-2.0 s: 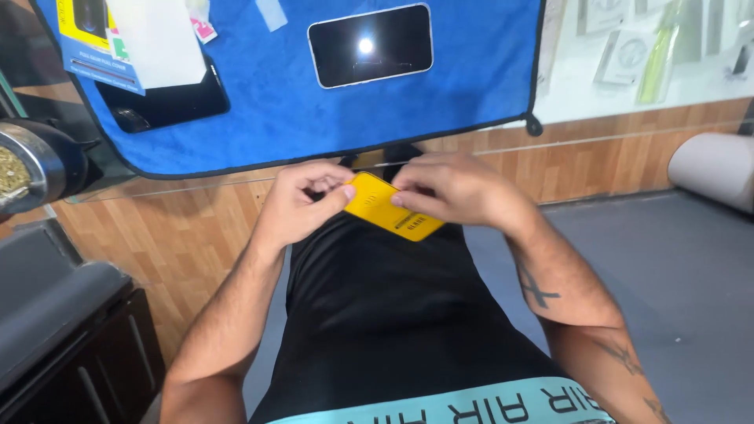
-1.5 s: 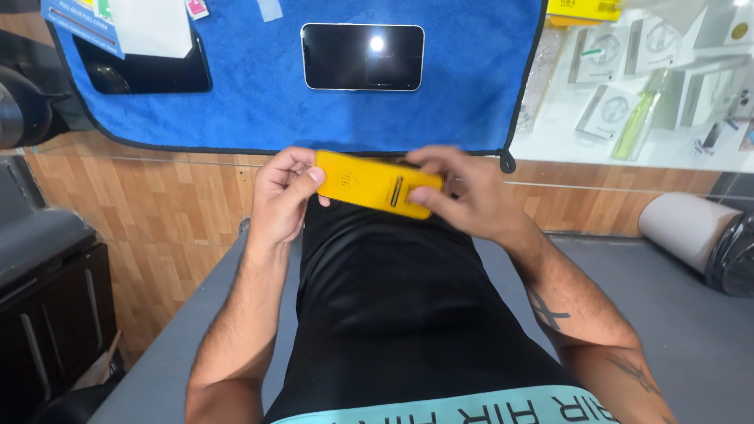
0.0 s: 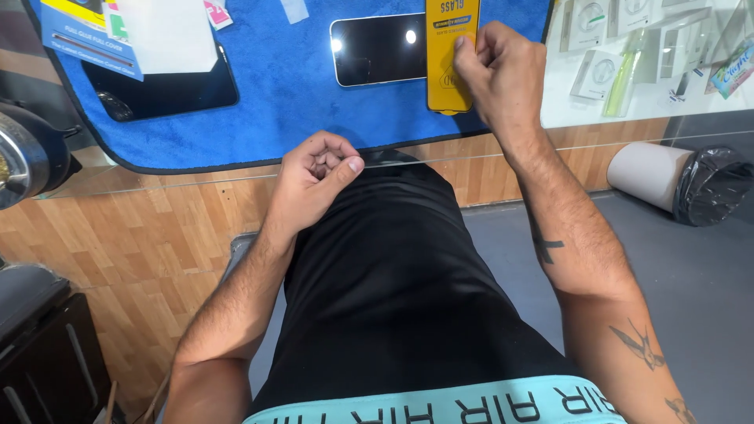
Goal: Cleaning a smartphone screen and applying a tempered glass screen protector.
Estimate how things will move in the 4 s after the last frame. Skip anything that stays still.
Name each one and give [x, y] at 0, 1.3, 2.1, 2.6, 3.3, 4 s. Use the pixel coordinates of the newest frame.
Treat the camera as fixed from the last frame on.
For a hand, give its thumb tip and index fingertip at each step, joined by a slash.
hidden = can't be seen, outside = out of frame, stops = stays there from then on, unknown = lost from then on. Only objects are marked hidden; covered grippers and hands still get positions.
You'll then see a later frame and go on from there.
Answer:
tempered glass screen protector: [451, 49] [427, 189] [410, 205] [370, 199] [375, 186] [381, 173]
yellow backing film: [451, 51] [418, 177] [406, 185] [375, 179] [220, 121] [162, 74]
left hand: [358, 158]/[353, 161] [383, 184]/[387, 173] [353, 213]/[362, 202] [318, 205]/[331, 200] [147, 193]/[153, 177] [317, 219]/[245, 146]
right hand: [464, 37]/[488, 68] [459, 204]/[482, 163] [433, 222]/[449, 190] [399, 245]/[454, 192] [441, 155]/[542, 6] [401, 199]/[447, 163]

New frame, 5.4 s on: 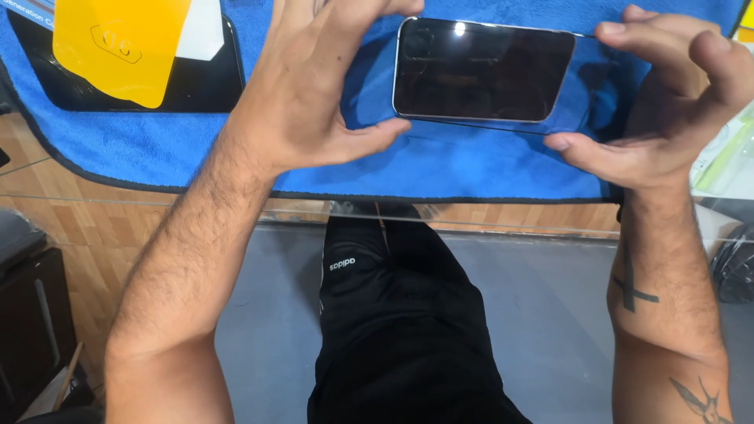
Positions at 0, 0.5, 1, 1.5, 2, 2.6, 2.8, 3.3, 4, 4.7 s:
left hand: [408, 119]/[407, 0] [407, 113]/outside [402, 113]/[401, 5] [401, 114]/[405, 3] [402, 113]/[397, 11] [406, 112]/[395, 22] [405, 108]/[397, 29] [403, 112]/[394, 23] [399, 115]/[394, 17] [401, 85]/[394, 39]
right hand: [552, 137]/[710, 46] [545, 137]/[695, 31] [550, 135]/[686, 30] [547, 134]/[670, 36] [547, 130]/[677, 19] [550, 129]/[689, 19] [550, 130]/[672, 39] [547, 133]/[685, 26] [545, 135]/[689, 18] [542, 126]/[689, 13]

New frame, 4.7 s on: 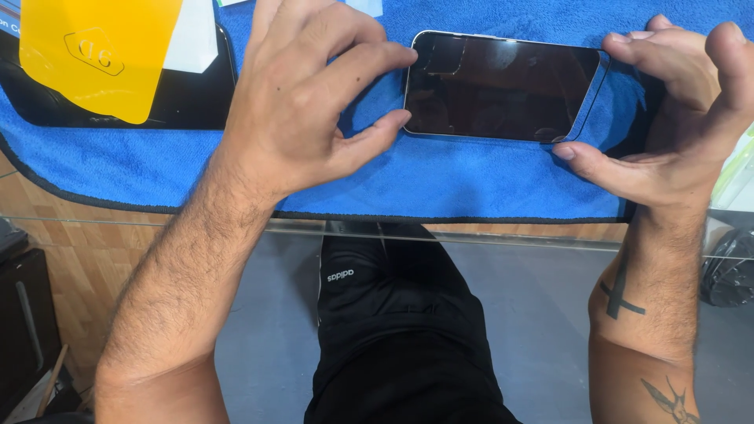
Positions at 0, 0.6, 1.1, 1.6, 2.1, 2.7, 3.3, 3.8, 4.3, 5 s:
left hand: [408, 102]/[404, 55] [411, 103]/[405, 58] [411, 99]/[407, 58] [410, 99]/[408, 58] [414, 98]/[409, 58] [421, 96]/[416, 54] [421, 90]/[417, 51] [420, 89]/[413, 51] [413, 90]/[410, 54] [413, 91]/[412, 54]
right hand: [554, 143]/[729, 34] [553, 144]/[723, 36] [555, 142]/[724, 35] [553, 144]/[719, 39] [553, 144]/[709, 44] [555, 138]/[709, 42] [555, 142]/[710, 39] [553, 148]/[710, 40] [554, 149]/[690, 39] [553, 148]/[646, 53]

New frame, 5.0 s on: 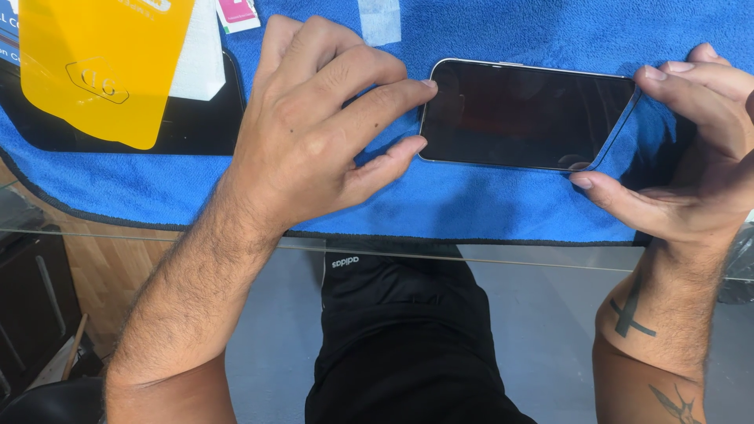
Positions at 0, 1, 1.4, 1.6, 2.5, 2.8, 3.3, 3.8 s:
tempered glass screen protector: [527, 115] [502, 114] [524, 119] [525, 117] [526, 117] [526, 115] [526, 113] [534, 111]
left hand: [425, 123]/[426, 88] [438, 133]/[427, 90] [426, 124]/[424, 84] [425, 124]/[421, 81] [426, 123]/[424, 85] [429, 123]/[428, 84] [432, 124]/[432, 83] [438, 119]/[438, 80]
right hand: [571, 174]/[683, 87] [567, 166]/outside [572, 177]/[653, 84] [574, 174]/[656, 83] [569, 173]/[652, 84] [569, 172]/outside [571, 168]/outside [576, 166]/outside

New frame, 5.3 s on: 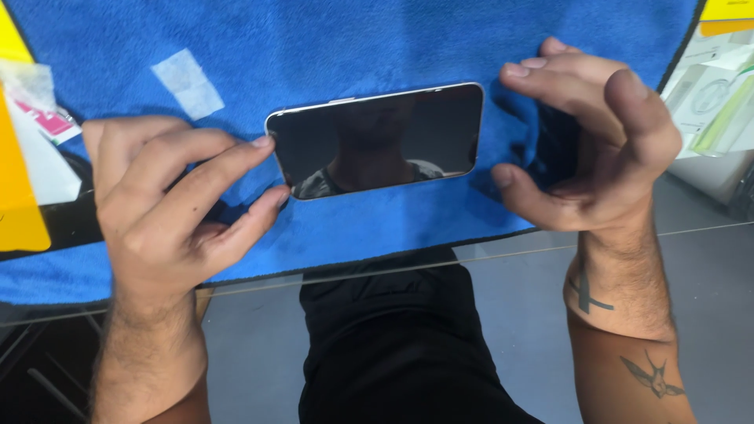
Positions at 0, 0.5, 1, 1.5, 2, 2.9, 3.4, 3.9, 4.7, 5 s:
left hand: [288, 174]/[273, 143] [274, 184]/[259, 141] [303, 195]/[254, 108] [305, 195]/[247, 105] [301, 205]/[230, 104] [300, 207]/[200, 114] [295, 212]/[203, 109] [295, 215]/[223, 110] [297, 211]/[224, 106] [296, 209]/[220, 110]
right hand: [499, 154]/[632, 77] [496, 161]/[625, 75] [473, 191]/[612, 74] [489, 206]/[582, 59] [489, 217]/[541, 101] [354, 290]/[371, 173] [353, 282]/[369, 165] [352, 268]/[370, 160] [364, 281]/[382, 180] [362, 270]/[384, 159]

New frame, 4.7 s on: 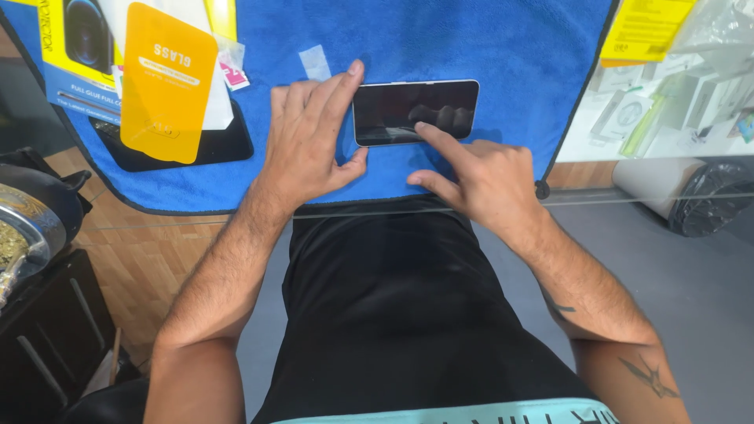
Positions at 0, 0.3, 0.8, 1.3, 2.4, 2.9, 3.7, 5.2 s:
left hand: [361, 148]/[354, 71] [360, 146]/[354, 72] [356, 145]/[352, 72] [354, 146]/[349, 70] [351, 147]/[346, 71] [351, 147]/[346, 72] [353, 148]/[331, 71] [352, 153]/[297, 95]
right hand: [407, 182]/[421, 125] [404, 180]/[421, 114] [402, 169]/[417, 100] [407, 161]/[413, 91] [418, 153]/[404, 91] [412, 153]/[390, 92] [411, 157]/[378, 94] [406, 139]/[354, 99]

